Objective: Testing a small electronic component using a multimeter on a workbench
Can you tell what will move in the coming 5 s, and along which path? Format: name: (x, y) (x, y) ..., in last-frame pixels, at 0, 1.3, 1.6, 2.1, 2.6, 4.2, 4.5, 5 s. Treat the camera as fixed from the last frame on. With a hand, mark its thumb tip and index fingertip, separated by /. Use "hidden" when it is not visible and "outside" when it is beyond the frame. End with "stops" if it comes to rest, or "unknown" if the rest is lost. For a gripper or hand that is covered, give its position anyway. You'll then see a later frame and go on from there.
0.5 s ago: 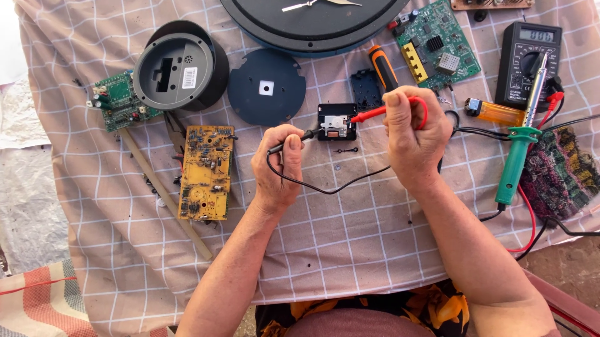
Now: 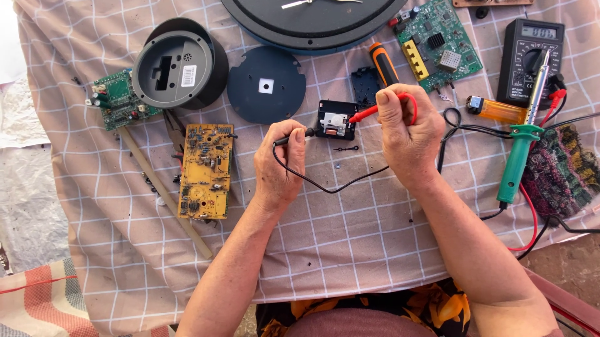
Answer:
red multimeter probe: (369, 111) (385, 101) (338, 142) (336, 141) (337, 120) (562, 97) (542, 101) (542, 101)
black multimeter probe: (294, 137) (302, 117) (319, 126) (326, 123) (335, 117) (535, 93) (519, 101) (519, 101)
left hand: (297, 130)/(304, 132) (309, 142)/(308, 120) (338, 158)/(329, 124) (341, 154)/(333, 123) (337, 164)/(348, 138) unknown
right hand: (386, 91)/(385, 95) (389, 119)/(390, 103) (330, 180)/(337, 147) (322, 175)/(336, 137) (337, 154)/(343, 128) (562, 112)/(586, 97) (575, 180)/(588, 176) (562, 210)/(568, 204)

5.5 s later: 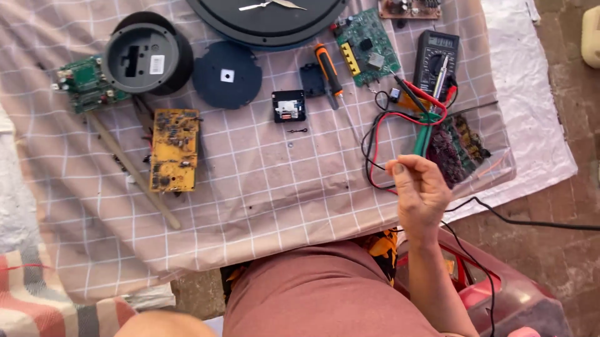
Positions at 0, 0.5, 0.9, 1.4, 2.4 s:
small black clock movement: (289, 106) (289, 106) (289, 106) (284, 116) (276, 117)
orange and black screwdriver: (334, 81) (334, 81) (334, 81) (334, 81) (364, 57)
left hand: (269, 324)/(273, 301) (274, 206)/(271, 198) (285, 139)/(271, 100) (288, 136)/(268, 99) (281, 137)/(265, 100)
right hand: (393, 165)/(397, 160) (361, 161)/(363, 155) (350, 160)/(352, 159) (347, 159)/(349, 159) (351, 94)/(367, 66)

